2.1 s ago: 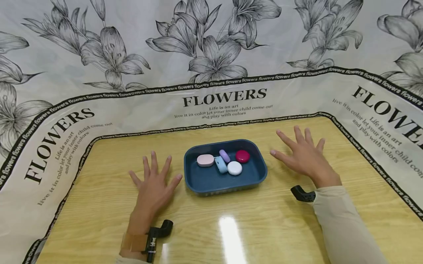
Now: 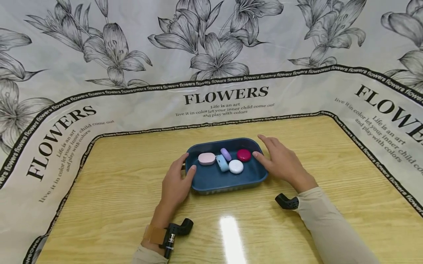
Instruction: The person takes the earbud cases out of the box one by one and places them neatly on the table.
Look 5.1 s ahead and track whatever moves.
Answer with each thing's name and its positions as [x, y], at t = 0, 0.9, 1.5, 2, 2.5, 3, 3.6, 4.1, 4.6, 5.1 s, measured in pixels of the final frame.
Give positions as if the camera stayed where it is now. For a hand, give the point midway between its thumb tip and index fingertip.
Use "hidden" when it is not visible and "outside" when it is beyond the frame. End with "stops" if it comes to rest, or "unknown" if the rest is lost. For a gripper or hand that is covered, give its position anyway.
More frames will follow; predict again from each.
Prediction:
right hand: [262, 143] [253, 140] [242, 142] [240, 147] [238, 151] [242, 155] [245, 157] [245, 158] [245, 161] [242, 158]

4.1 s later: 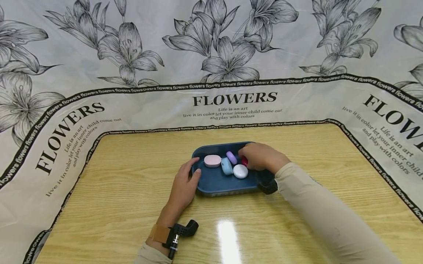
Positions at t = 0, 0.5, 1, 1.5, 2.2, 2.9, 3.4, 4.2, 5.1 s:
round magenta earbud case: [245, 161] [245, 161] [245, 159] [246, 154] [250, 149] [265, 148] [276, 149] [284, 152] [285, 156]
right hand: [251, 162] [252, 164] [249, 162] [249, 155] [250, 149] [266, 147] [278, 148] [286, 152] [287, 155]

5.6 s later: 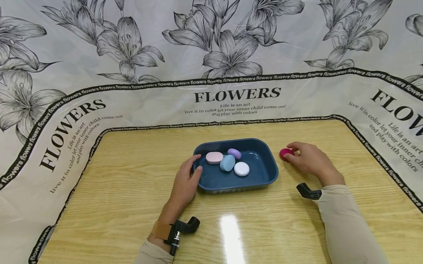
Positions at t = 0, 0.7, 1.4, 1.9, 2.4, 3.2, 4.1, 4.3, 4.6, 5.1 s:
right hand: [291, 151] [288, 147] [280, 146] [269, 143] [257, 149] [249, 162] [245, 168] stops

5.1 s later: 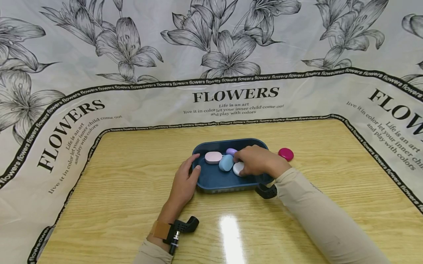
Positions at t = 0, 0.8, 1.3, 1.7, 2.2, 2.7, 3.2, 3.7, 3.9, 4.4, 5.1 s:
round white earbud case: [239, 169] [240, 169] [242, 168] [244, 165] [245, 161] [244, 159] [246, 156] [250, 153] [252, 153] [259, 151] [270, 147]
right hand: [244, 169] [244, 170] [246, 168] [247, 164] [248, 160] [247, 159] [249, 157] [253, 154] [255, 154] [261, 152] [273, 147]

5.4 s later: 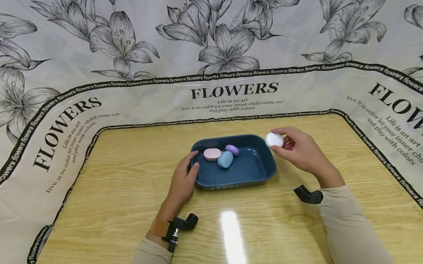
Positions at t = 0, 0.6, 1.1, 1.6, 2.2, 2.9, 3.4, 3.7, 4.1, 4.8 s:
round white earbud case: [274, 140] [291, 139] [301, 140] [306, 144] [306, 146] [305, 148] stops
right hand: [278, 140] [294, 139] [303, 139] [307, 142] [310, 143] [308, 145] [310, 145] [311, 141] [309, 139] [293, 140]

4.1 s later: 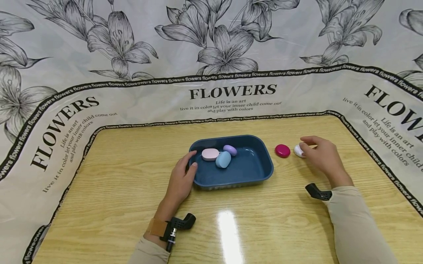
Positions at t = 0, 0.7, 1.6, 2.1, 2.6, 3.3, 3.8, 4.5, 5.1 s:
right hand: [306, 140] [290, 140] [275, 144] [265, 142] [253, 140] [241, 146] [231, 147] [223, 155] [224, 161]

